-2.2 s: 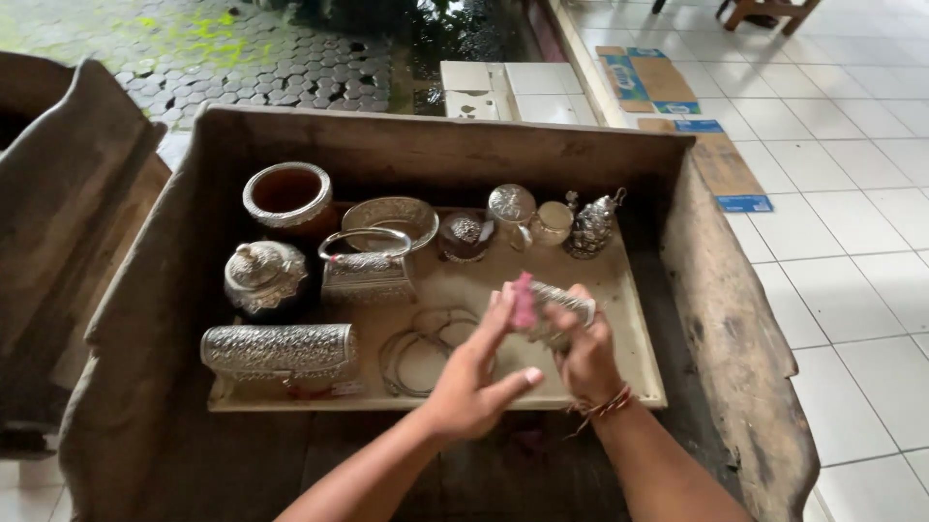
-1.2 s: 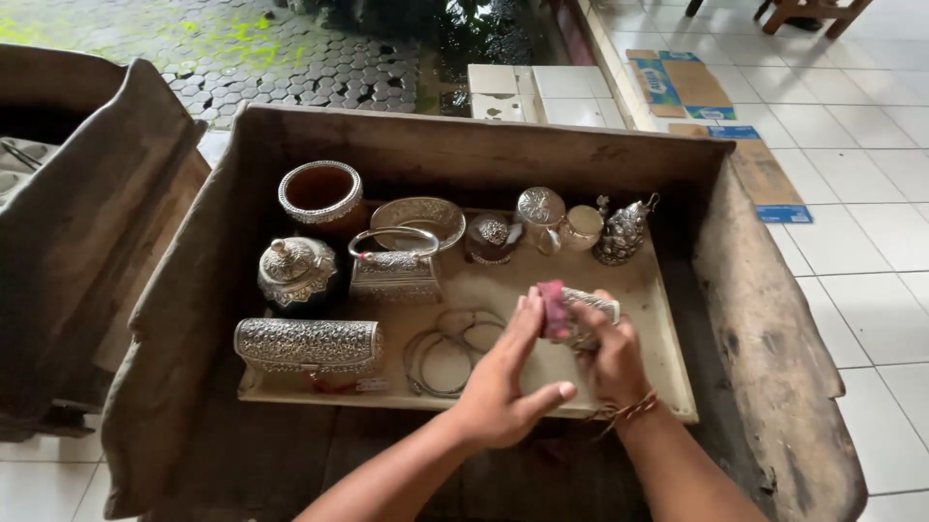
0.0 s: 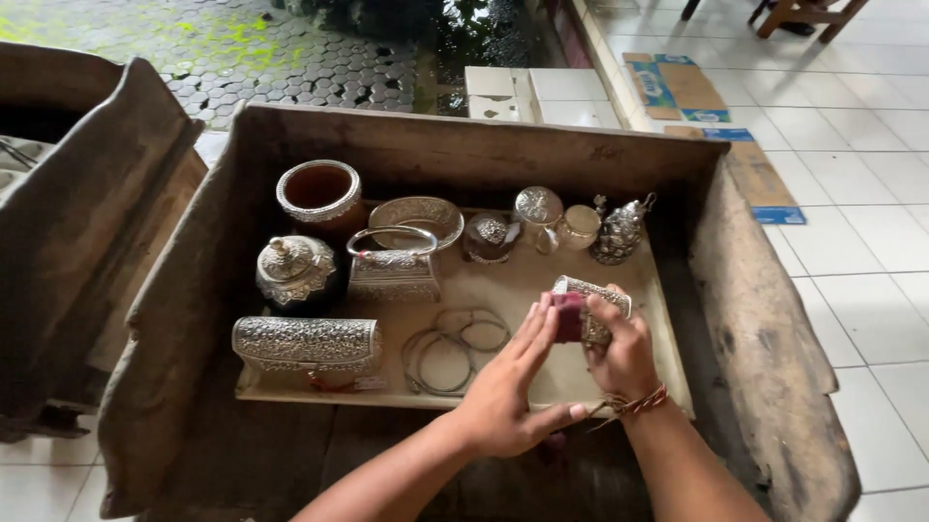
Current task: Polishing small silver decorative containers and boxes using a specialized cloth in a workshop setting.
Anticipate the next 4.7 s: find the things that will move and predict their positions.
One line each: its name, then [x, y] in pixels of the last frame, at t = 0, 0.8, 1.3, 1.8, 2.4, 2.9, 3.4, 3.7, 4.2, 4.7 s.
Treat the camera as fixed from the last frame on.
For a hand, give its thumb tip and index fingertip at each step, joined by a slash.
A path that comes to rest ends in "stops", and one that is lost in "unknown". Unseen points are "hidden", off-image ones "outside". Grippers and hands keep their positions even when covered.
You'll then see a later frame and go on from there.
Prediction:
small engraved silver box: [595, 307] [594, 312] [560, 329] [584, 310] [565, 327] [554, 325] stops
pink polishing cloth: [566, 316] [561, 313] [530, 310] [546, 306] [533, 296] [519, 302] [516, 303] [514, 312] [518, 309] [515, 316]
left hand: [586, 409]/[555, 304] [585, 416]/[551, 303] [560, 383]/[520, 282] [567, 391]/[537, 302] [552, 367]/[525, 287] [531, 336]/[515, 298] [533, 333]/[518, 293] [532, 334]/[511, 315] [527, 330]/[519, 300] [529, 333]/[518, 315]
right hand: [586, 314]/[589, 293] [590, 298]/[579, 290] [554, 383]/[549, 316] [574, 336]/[580, 298] [559, 342]/[558, 322] [555, 310]/[554, 312] [553, 307]/[552, 320] [555, 305]/[553, 318] [553, 306]/[557, 319] [555, 299]/[558, 312]

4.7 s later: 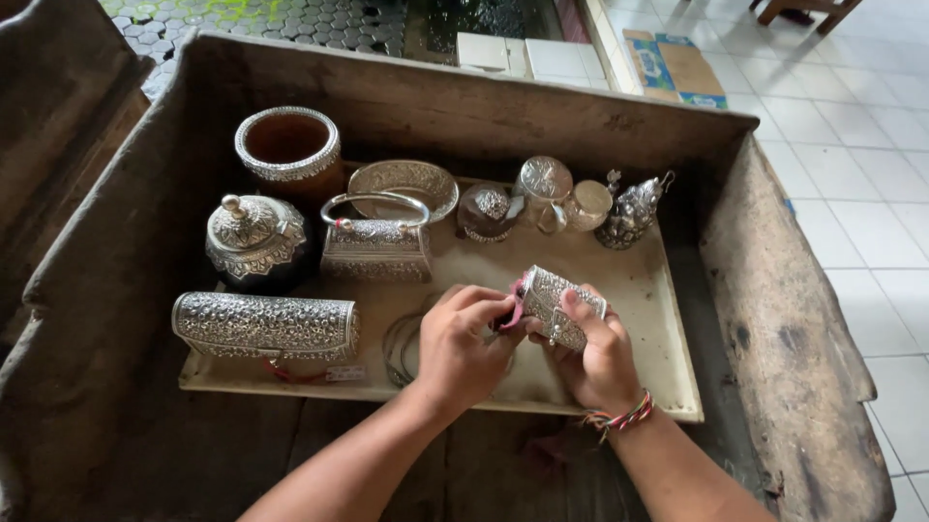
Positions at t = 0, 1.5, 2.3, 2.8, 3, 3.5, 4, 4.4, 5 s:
small engraved silver box: [560, 307] [564, 316] [553, 318] [576, 316] [596, 301] [583, 318] [590, 302] [587, 310] [569, 329]
pink polishing cloth: [514, 303] [540, 287] [529, 295] [540, 299] [560, 314] [542, 314] [551, 303] [554, 307] [551, 292]
left hand: [529, 323]/[517, 302] [567, 385]/[534, 268] [568, 376]/[530, 268] [581, 404]/[540, 273] [582, 415]/[549, 285] [584, 422]/[544, 283] [587, 431]/[549, 285] [593, 449]/[540, 282] [589, 432]/[545, 277]
right hand: [563, 285]/[565, 300] [574, 306]/[562, 298] [548, 312]/[551, 304] [577, 306]/[578, 316] [583, 330]/[585, 292] [587, 312]/[587, 321] [595, 325]/[582, 295] [571, 325]/[581, 296] [561, 347]/[566, 304]

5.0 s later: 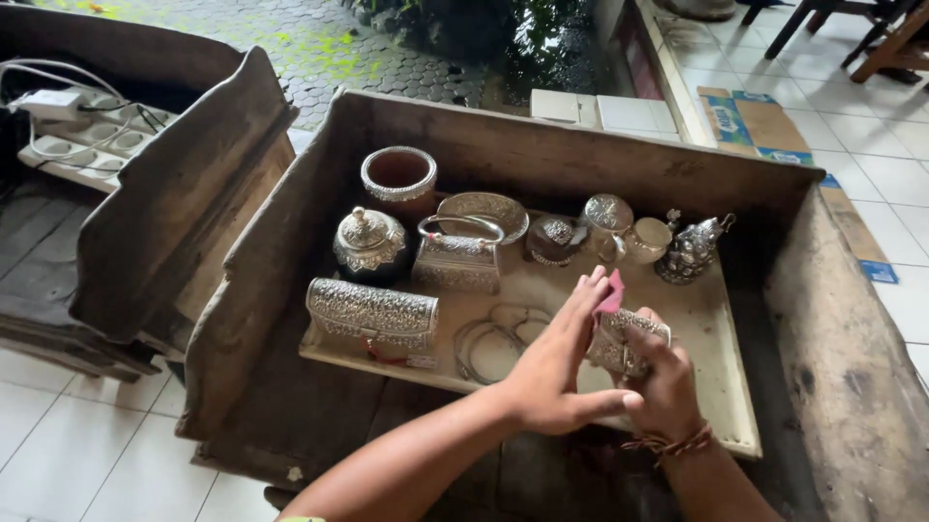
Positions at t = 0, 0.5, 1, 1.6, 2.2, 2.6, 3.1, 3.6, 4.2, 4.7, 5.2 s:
small engraved silver box: [624, 342] [631, 336] [641, 330] [628, 342] [617, 344] [627, 339] [642, 336] [648, 325] [620, 337] [654, 329] [635, 338]
pink polishing cloth: [610, 293] [609, 301] [615, 314] [603, 311] [605, 314] [611, 307] [616, 318] [622, 325] [605, 308] [627, 330] [610, 309]
left hand: [636, 411]/[605, 282] [635, 417]/[597, 285] [643, 416]/[609, 288] [635, 408]/[603, 288] [635, 414]/[603, 289] [643, 420]/[600, 286] [650, 437]/[605, 297] [654, 432]/[611, 303] [639, 407]/[590, 284] [647, 429]/[613, 309] [639, 395]/[600, 287]
right hand: [616, 359]/[623, 319] [621, 343]/[616, 318] [647, 318]/[639, 322] [629, 331]/[618, 323] [623, 329]/[605, 322] [636, 322]/[627, 325] [654, 314]/[630, 317] [659, 309]/[656, 314] [614, 348]/[617, 311] [665, 309]/[650, 309] [613, 383]/[636, 310]

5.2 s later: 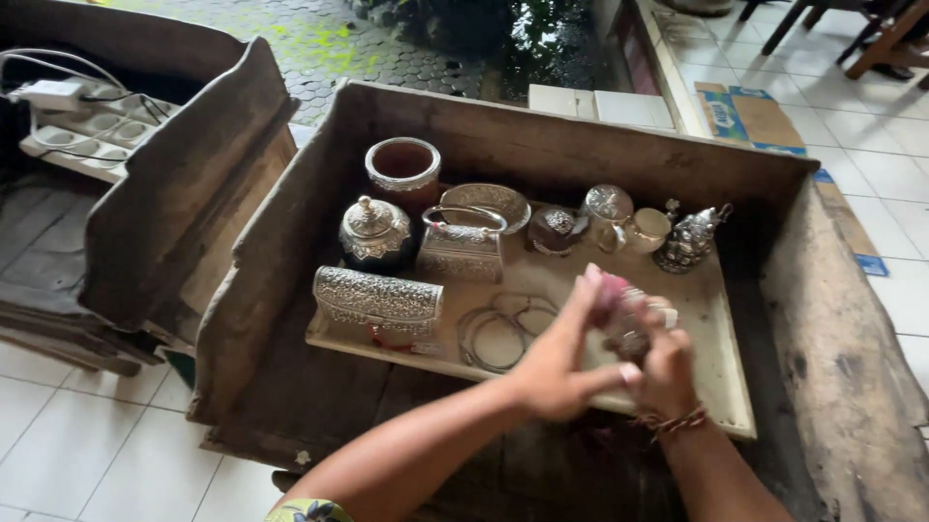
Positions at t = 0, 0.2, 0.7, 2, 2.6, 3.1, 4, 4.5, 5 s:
small engraved silver box: [633, 325] [631, 318] [650, 306] [642, 307] [637, 317] [644, 310] [631, 326] [612, 334] [622, 332]
pink polishing cloth: [610, 294] [603, 300] [623, 306] [611, 305] [607, 297] [608, 295] [596, 289] [582, 281] [602, 300]
left hand: [637, 376]/[600, 273] [638, 377]/[601, 268] [650, 397]/[615, 284] [631, 370]/[604, 282] [634, 362]/[607, 266] [645, 390]/[622, 278] [635, 388]/[610, 276] [634, 376]/[593, 262] [633, 378]/[593, 269]
right hand: [612, 369]/[634, 298] [597, 350]/[637, 291] [661, 282]/[654, 297] [650, 292]/[645, 307] [662, 295]/[651, 309] [650, 295]/[634, 311] [644, 309]/[639, 317] [632, 328]/[643, 308] [640, 291]/[623, 304]

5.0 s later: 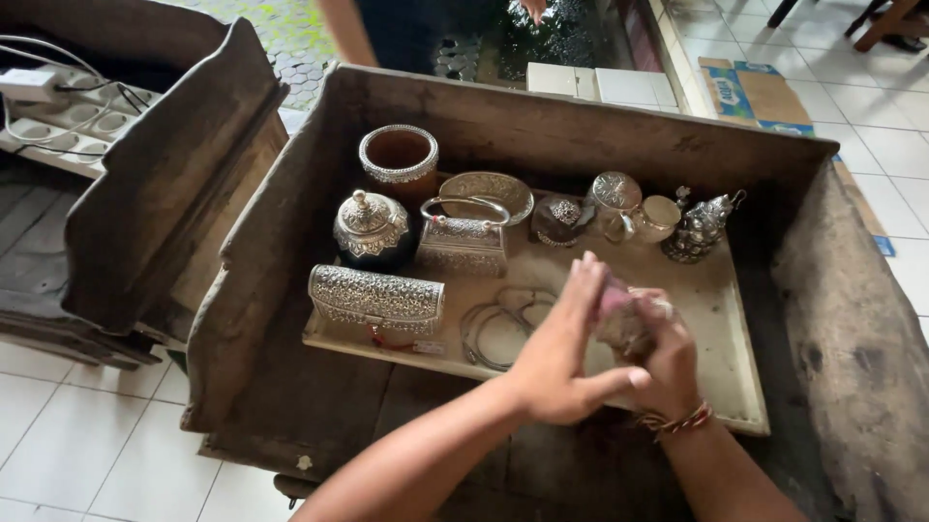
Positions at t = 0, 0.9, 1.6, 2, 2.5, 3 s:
small engraved silver box: [630, 328] [648, 310] [634, 317] [617, 320] [623, 324] [636, 310]
pink polishing cloth: [611, 299] [632, 301] [617, 292] [606, 293] [612, 294] [625, 300]
left hand: [645, 382]/[600, 265] [655, 409]/[619, 279] [644, 380]/[604, 270] [638, 372]/[596, 261] [646, 384]/[598, 262] [648, 401]/[609, 276]
right hand: [649, 285]/[630, 299] [664, 286]/[648, 283] [649, 276]/[636, 288] [612, 356]/[610, 298] [612, 306]/[605, 295] [659, 285]/[634, 290]

